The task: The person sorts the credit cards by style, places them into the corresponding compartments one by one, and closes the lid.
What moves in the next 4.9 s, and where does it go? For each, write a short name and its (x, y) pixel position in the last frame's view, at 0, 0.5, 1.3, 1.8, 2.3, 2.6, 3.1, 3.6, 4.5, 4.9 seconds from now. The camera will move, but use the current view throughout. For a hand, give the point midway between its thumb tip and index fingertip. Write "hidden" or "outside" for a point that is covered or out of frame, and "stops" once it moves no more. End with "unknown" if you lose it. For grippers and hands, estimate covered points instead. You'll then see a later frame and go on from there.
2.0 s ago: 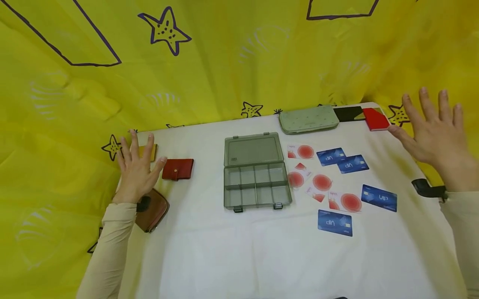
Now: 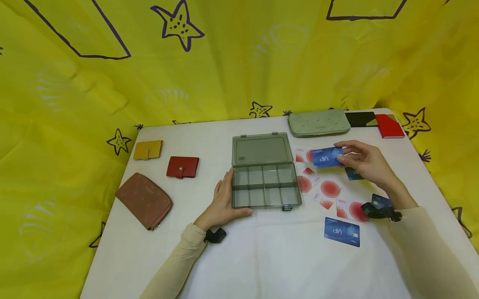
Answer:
blue VIP card: (328, 157) (275, 178) (250, 198) (250, 198) (250, 198) (250, 198) (250, 198) (250, 198) hidden hidden
blue VIP card: (354, 174) (354, 174) (354, 174) (354, 174) (360, 173) (360, 173) (363, 174) (341, 163) (251, 192) (249, 199)
right hand: (342, 152) (288, 180) (272, 187) (355, 167) (367, 174) (369, 176) (369, 176) (349, 160) (260, 193) (295, 177)

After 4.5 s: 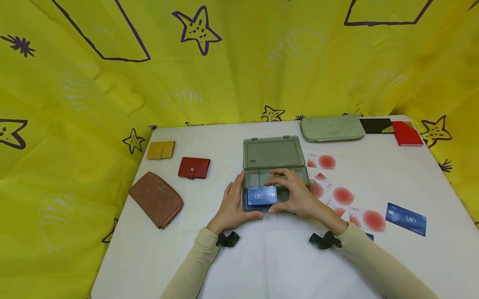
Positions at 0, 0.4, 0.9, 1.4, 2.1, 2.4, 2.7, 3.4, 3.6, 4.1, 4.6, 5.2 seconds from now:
blue VIP card: (406, 218) (406, 218) (406, 218) (408, 217) (341, 181) (296, 186) (273, 191) (261, 201) stops
blue VIP card: (368, 238) (368, 238) (368, 238) (368, 238) (368, 238) (368, 238) (368, 238) (368, 238) (368, 238) (359, 242) (355, 237) (294, 185)
right hand: (271, 197) (307, 181) (399, 205) (420, 221) (355, 182) (309, 189) (285, 194) (293, 194) (325, 204) (368, 244) (365, 231) (309, 187)

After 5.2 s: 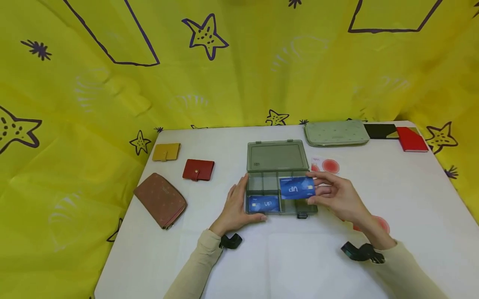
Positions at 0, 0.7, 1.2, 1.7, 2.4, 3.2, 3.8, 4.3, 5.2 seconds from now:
blue VIP card: (297, 188) (263, 204) stops
white card with red circle: (326, 165) (326, 165) (326, 165) (328, 166) (323, 165) (295, 198) (296, 204) stops
white card with red circle: (322, 190) (322, 190) (322, 190) (322, 190) (322, 190) (322, 190) (322, 190) (323, 189) (341, 173)
right hand: (312, 190) (291, 185) (335, 165) (337, 166) (334, 165) (305, 202) (330, 187) (327, 189) (353, 174)

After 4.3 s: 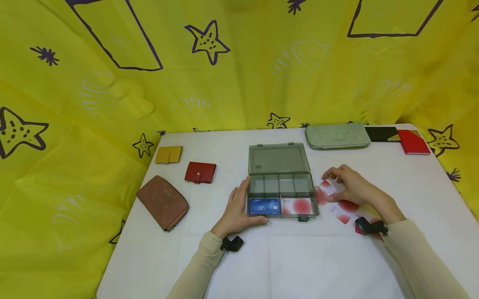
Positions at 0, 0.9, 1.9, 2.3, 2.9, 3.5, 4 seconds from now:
white card with red circle: (324, 192) (342, 176) (297, 202) stops
white card with red circle: (344, 210) (344, 210) (344, 210) (344, 210) (346, 208) (342, 197) (327, 187)
right hand: (328, 191) (354, 176) (309, 206) (321, 196) (353, 203) (354, 191) (342, 190)

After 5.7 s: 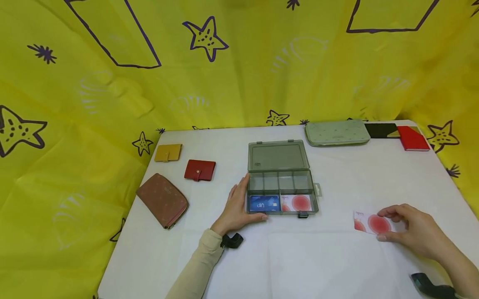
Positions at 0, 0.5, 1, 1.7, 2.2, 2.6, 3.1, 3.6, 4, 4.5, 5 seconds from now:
translucent green compartment box with lid: (281, 178) (281, 178) (281, 178) (281, 178) (280, 178) (280, 176) (280, 194) stops
white card with red circle: (373, 223) (367, 212) (328, 192) (298, 202) (296, 203) (296, 203) hidden hidden hidden hidden hidden
right hand: (383, 226) (380, 212) (342, 193) (311, 196) (315, 171) (313, 171) (305, 182) (303, 195) (301, 203) (297, 205) (296, 202)

